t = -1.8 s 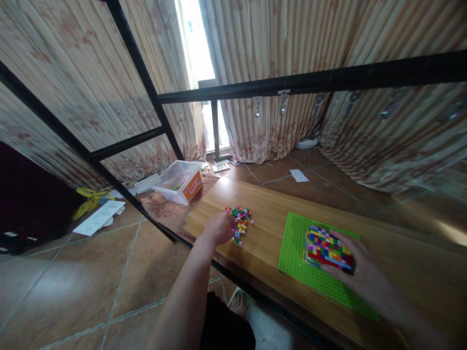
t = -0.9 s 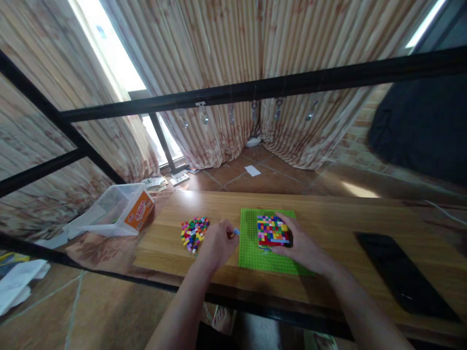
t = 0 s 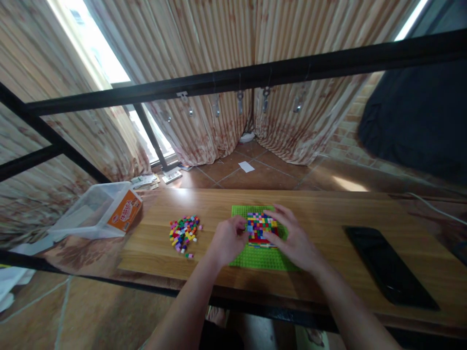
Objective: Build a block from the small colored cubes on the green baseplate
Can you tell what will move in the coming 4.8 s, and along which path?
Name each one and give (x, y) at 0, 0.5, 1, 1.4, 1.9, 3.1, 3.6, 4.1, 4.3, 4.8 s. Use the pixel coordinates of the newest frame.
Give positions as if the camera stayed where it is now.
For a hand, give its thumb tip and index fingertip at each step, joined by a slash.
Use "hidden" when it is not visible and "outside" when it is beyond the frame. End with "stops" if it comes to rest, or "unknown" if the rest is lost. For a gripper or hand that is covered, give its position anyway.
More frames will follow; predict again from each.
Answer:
left hand: (245, 234)/(250, 231) (245, 227)/(253, 230) (247, 228)/(254, 229) (252, 228)/(253, 228) (231, 225)/(237, 228) (177, 233)/(183, 228) (180, 232)/(185, 230) (183, 232)/(189, 230) (183, 231)/(187, 229) (181, 238)/(190, 233)
right hand: (264, 234)/(262, 214) (258, 239)/(252, 228) (259, 235)/(253, 228) (257, 238)/(254, 230) (259, 242)/(256, 229) (263, 232)/(260, 226) stops

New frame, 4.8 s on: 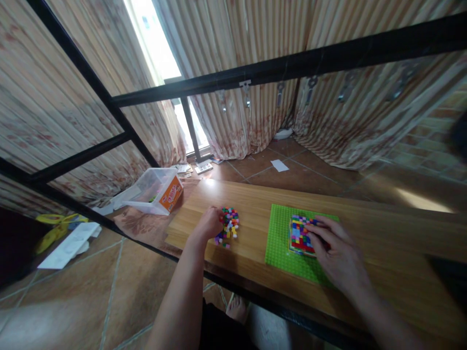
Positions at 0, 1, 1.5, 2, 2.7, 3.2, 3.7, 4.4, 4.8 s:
pink cube: hidden hidden hidden (234, 207) (316, 223) (314, 225) (283, 216) (291, 221) (291, 221)
red cube: hidden hidden hidden hidden (322, 220) (320, 223) (304, 227) hidden hidden
left hand: (218, 225)/(225, 223) (222, 218)/(224, 217) (220, 222)/(226, 215) (235, 213)/(237, 204) (325, 232)/(321, 221) (325, 235)/(318, 229) (287, 220)/(286, 221) (293, 228)/(296, 229) (292, 227)/(296, 229)
right hand: (311, 234)/(305, 228) (312, 232)/(303, 228) (312, 232)/(302, 227) (317, 227)/(307, 221) (322, 224)/(315, 226) (323, 224)/(317, 226) (304, 229)/(303, 229) (301, 230)/(305, 233) (310, 227)/(309, 227)

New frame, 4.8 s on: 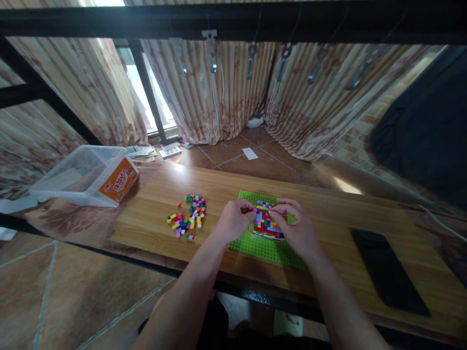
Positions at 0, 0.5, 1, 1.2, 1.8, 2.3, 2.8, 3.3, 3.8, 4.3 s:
pink cube: (255, 209) (255, 210) (255, 209) (255, 206) (269, 214) (274, 216) (276, 217) (270, 217) hidden hidden
left hand: (255, 215)/(258, 216) (255, 216)/(258, 217) (256, 215)/(260, 215) (258, 211)/(261, 210) (267, 217)/(274, 208) (255, 213)/(262, 210) stops
right hand: (271, 213)/(270, 214) (265, 214)/(267, 212) (265, 212)/(267, 212) (282, 206)/(278, 206) (273, 217)/(268, 214) (278, 218)/(273, 216) (278, 218)/(274, 217) (273, 217)/(271, 218) (272, 215)/(274, 208) (270, 215)/(274, 208)

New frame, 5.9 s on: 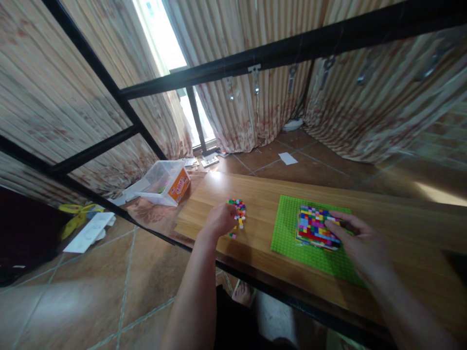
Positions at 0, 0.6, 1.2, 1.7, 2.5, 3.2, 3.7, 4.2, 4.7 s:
left hand: (234, 222)/(238, 218) (243, 217)/(243, 218) (240, 219)/(246, 217) (241, 217)/(245, 216) (280, 210)/(281, 216) (321, 216)/(314, 224) (298, 214)/(299, 216) (306, 219)/(303, 215) (308, 220)/(303, 216)
right hand: (326, 221)/(328, 213) (325, 219)/(326, 214) (328, 216)/(326, 212) (329, 216)/(325, 212) (343, 214)/(338, 211) (320, 224)/(314, 222) (316, 224)/(314, 223) (316, 222)/(317, 221) (317, 221)/(317, 219)

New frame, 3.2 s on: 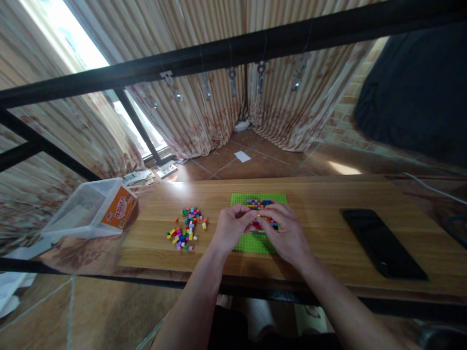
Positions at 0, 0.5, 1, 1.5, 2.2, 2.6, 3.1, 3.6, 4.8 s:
white cube: hidden hidden hidden hidden hidden hidden hidden (248, 211) (261, 216)
left hand: (258, 210)/(255, 218) (245, 212)/(246, 213) (252, 214)/(250, 211) (254, 214)/(251, 211) (235, 213)/(239, 212) (188, 233)/(194, 231) (195, 239)/(198, 240) (249, 215)/(250, 215) (251, 213)/(251, 209)
right hand: (258, 217)/(255, 217) (259, 217)/(257, 217) (258, 215)/(260, 213) (259, 213)/(260, 212) (266, 210)/(267, 208) (270, 208)/(271, 207) (270, 207)/(270, 206) (261, 213)/(257, 212) (263, 216)/(262, 216)

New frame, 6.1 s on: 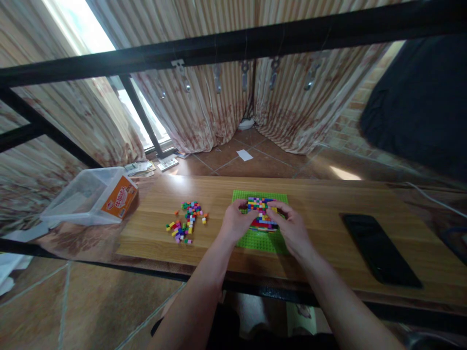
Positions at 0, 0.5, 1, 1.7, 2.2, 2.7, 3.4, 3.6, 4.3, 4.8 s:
left hand: (257, 211)/(253, 205) (257, 210)/(252, 205) (243, 210)/(243, 209) (205, 219)/(204, 219) (232, 208)/(235, 208) (268, 218)/(264, 213) (255, 209)/(254, 212) (251, 208)/(251, 211) (249, 210)/(251, 212) (251, 213)/(251, 216)
right hand: (266, 210)/(266, 206) (266, 209)/(267, 206) (267, 210)/(268, 206) (268, 210)/(269, 207) (270, 208)/(268, 205) (259, 218)/(254, 215) (269, 211)/(260, 209) (267, 213)/(261, 211) (264, 214)/(267, 205) (263, 213)/(272, 197)

